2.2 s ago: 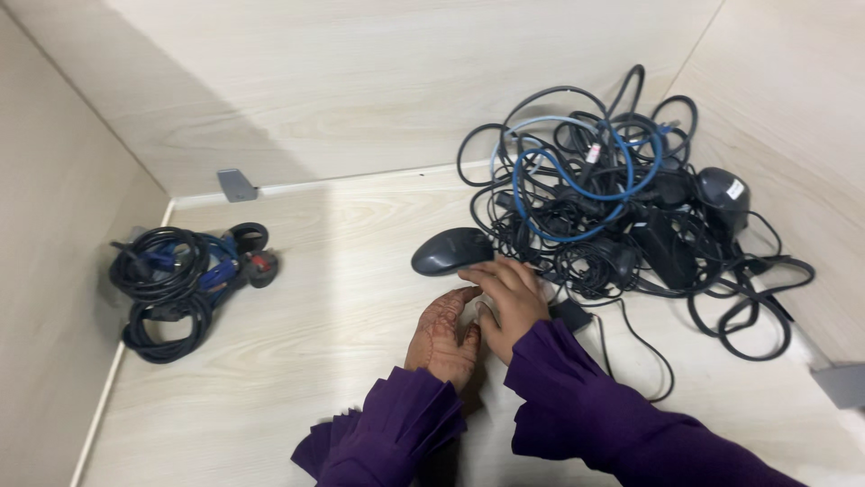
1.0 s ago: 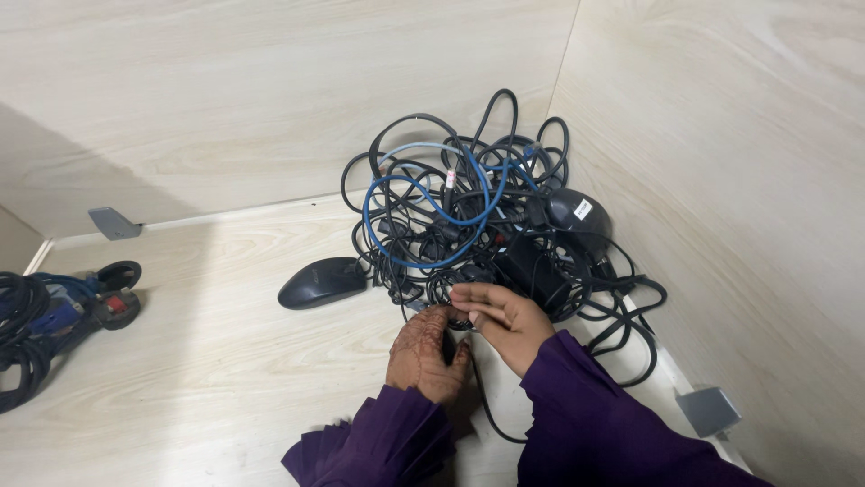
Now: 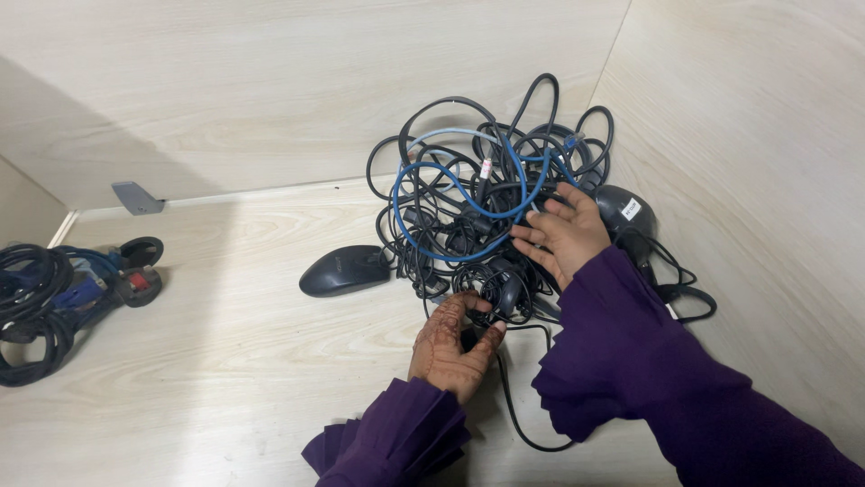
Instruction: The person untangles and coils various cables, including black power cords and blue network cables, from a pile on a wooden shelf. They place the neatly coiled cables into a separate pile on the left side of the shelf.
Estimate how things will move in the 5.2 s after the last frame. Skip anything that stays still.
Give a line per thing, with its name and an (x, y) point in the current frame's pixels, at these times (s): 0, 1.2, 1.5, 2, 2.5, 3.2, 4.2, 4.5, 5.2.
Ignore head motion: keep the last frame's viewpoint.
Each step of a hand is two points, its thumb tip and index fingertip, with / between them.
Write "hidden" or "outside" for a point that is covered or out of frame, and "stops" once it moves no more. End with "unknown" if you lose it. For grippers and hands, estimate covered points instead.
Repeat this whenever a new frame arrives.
blue network cable: (466, 206) (509, 146) (473, 172) (464, 249) (459, 270) (475, 262) (485, 274) (471, 276) (433, 293)
black power adapter: (470, 338) (456, 352) stops
left hand: (500, 328)/(485, 313) (465, 225)/(465, 215) (428, 214)/(455, 224) (437, 157)/(433, 144) (427, 201)/(444, 184) (444, 226)/(452, 199) (429, 236)/(437, 204) (403, 233)/(397, 208) (362, 244)/(373, 223)
right hand: (536, 215)/(563, 189) (521, 162)/(517, 133) (493, 195)/(485, 162) (465, 281)/(448, 260) (469, 316)/(456, 271) (476, 254)/(502, 164) (521, 168)/(531, 158) (521, 177)/(518, 168) (437, 224)/(437, 199)

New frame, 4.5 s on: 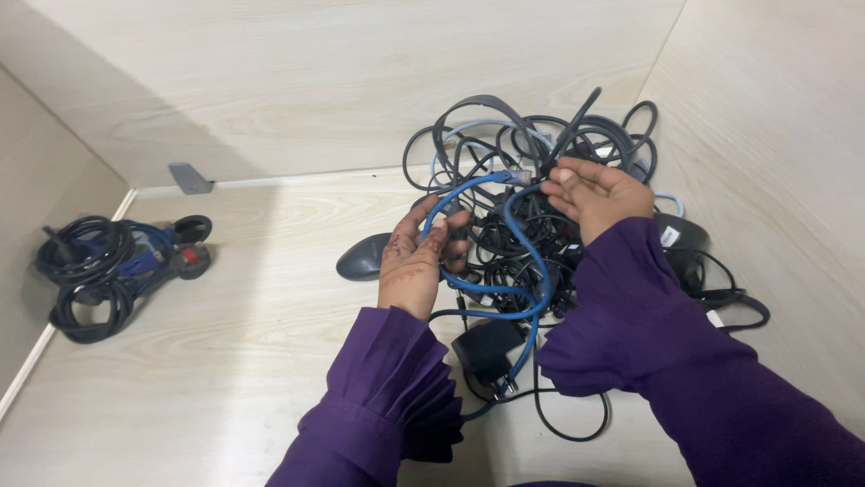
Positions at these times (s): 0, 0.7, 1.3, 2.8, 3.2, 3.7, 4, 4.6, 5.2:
blue network cable: (507, 271) (468, 286) (391, 305) (366, 294) (389, 306) (389, 305) (373, 303) (366, 291) (390, 294)
left hand: (440, 225)/(435, 200) (401, 234)/(411, 214) (342, 278)/(340, 249) (333, 289)/(368, 285) (331, 237)/(349, 188) (344, 241)/(300, 172) (347, 270)/(303, 192) (330, 275)/(315, 227) (357, 296)/(351, 321)
right hand: (564, 172)/(561, 163) (476, 217)/(476, 192) (376, 273)/(370, 270) (379, 208)/(368, 199) (401, 269)/(391, 249) (339, 353)/(351, 309) (343, 363)/(345, 352) (347, 354)/(347, 330) (375, 326)/(376, 307)

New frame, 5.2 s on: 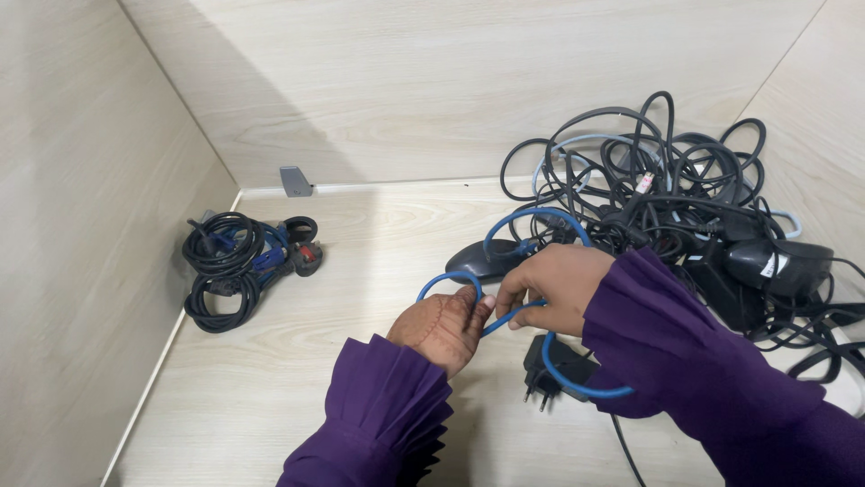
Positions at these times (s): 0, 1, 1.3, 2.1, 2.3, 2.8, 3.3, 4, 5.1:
blue network cable: (520, 298) (475, 251) (477, 265) (464, 227) (454, 210) (415, 217) (444, 228) (448, 226) (428, 157)
left hand: (491, 298)/(474, 323) (488, 221)/(498, 277) (476, 199)/(502, 251) (399, 158)/(408, 212) (347, 153)/(359, 211) (292, 189)/(313, 229) (355, 188)/(369, 229) (352, 193)/(367, 233) (460, 205)/(451, 171)
right hand: (511, 328)/(504, 310) (551, 220)/(494, 181) (504, 228)/(495, 165) (583, 144)/(569, 126) (599, 156)/(582, 141) (644, 194)/(624, 186) (490, 246)/(491, 227) (508, 226)/(515, 218) (552, 120)/(494, 120)

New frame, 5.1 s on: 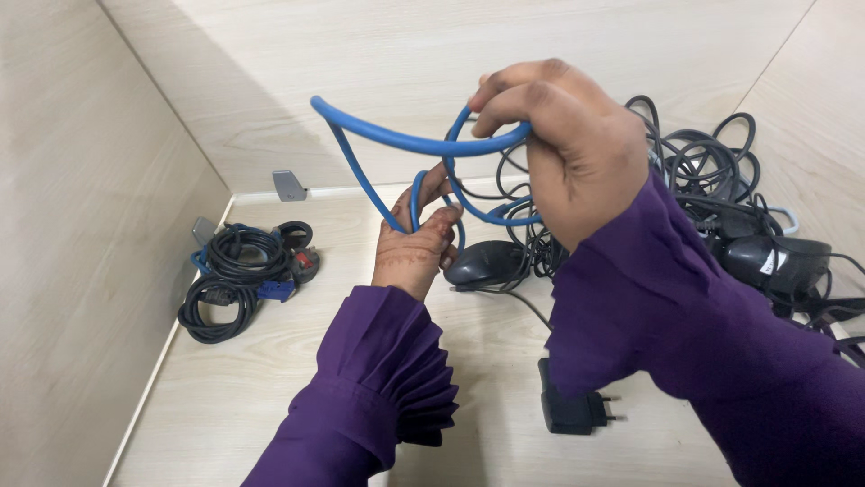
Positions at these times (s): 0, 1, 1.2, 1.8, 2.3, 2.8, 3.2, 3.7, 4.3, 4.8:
blue network cable: (426, 162) (497, 169) (491, 163) (498, 138) (477, 151) (474, 185) (492, 195) (499, 182) (469, 182) (476, 195)
left hand: (459, 209)/(450, 176) (487, 250)/(498, 204) (494, 232)/(496, 206) (439, 210)/(439, 198) (539, 236)/(519, 207) (525, 250)/(518, 242) (513, 280)/(513, 262) (500, 254)/(478, 255) (391, 164)/(444, 192) (433, 143)/(486, 189)
right hand: (547, 125)/(490, 125) (493, 239)/(493, 214) (499, 221)/(489, 199) (638, 51)/(607, 56) (581, 73)/(571, 60) (518, 206)/(541, 158) (550, 207)/(550, 207) (614, 149)/(619, 146) (595, 195)/(588, 159) (526, 222)/(568, 133)

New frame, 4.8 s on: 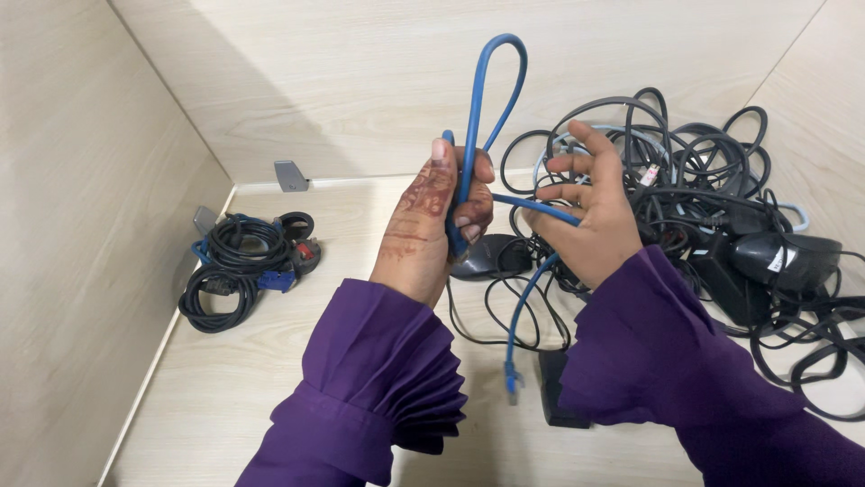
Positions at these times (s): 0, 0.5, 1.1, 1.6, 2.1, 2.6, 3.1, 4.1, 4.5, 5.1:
blue network cable: (480, 189) (491, 216) (461, 224) (461, 239) (458, 250) (468, 193) (401, 197) (470, 198) (497, 208) (465, 162)
left hand: (437, 135)/(489, 183) (486, 171)/(509, 215) (474, 151)/(492, 155) (494, 218)/(502, 203) (475, 227)/(478, 238) (494, 262)/(483, 239) (509, 267)/(505, 245) (528, 288)/(516, 273) (529, 257)/(525, 274) (444, 135)/(477, 172)
right hand: (529, 218)/(574, 129) (523, 192)/(582, 82) (462, 274)/(461, 258) (482, 288)/(463, 278) (500, 267)/(494, 245) (533, 246)/(524, 205) (508, 233)/(476, 214) (466, 229)/(449, 208) (519, 176)/(513, 142) (483, 238)/(481, 226)

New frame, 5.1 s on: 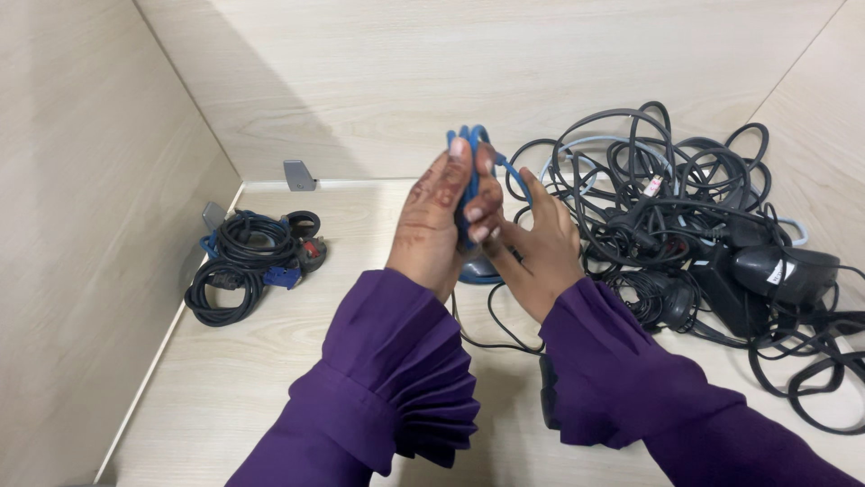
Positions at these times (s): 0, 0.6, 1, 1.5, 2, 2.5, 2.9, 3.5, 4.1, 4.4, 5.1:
blue network cable: (473, 169) (421, 191) (441, 199) (451, 186) (420, 210) (463, 236) (490, 244) (508, 249) (504, 262) (462, 221) (439, 239)
left hand: (456, 142)/(486, 179) (453, 187)/(462, 194) (470, 200)/(485, 226) (464, 165)/(477, 192) (443, 191)/(419, 166) (486, 229)/(482, 208) (498, 219)/(516, 269) (504, 232)/(513, 291) (464, 207)/(492, 254) (394, 170)/(429, 199) (462, 219)/(475, 221)
right hand: (488, 244)/(486, 232) (488, 246)/(506, 239) (503, 250)/(495, 177) (488, 276)/(487, 259) (491, 287)/(472, 265) (495, 287)/(503, 248) (508, 282)/(514, 246) (524, 243)/(505, 232) (544, 218)/(508, 219) (503, 266)/(474, 257) (488, 314)/(468, 295)

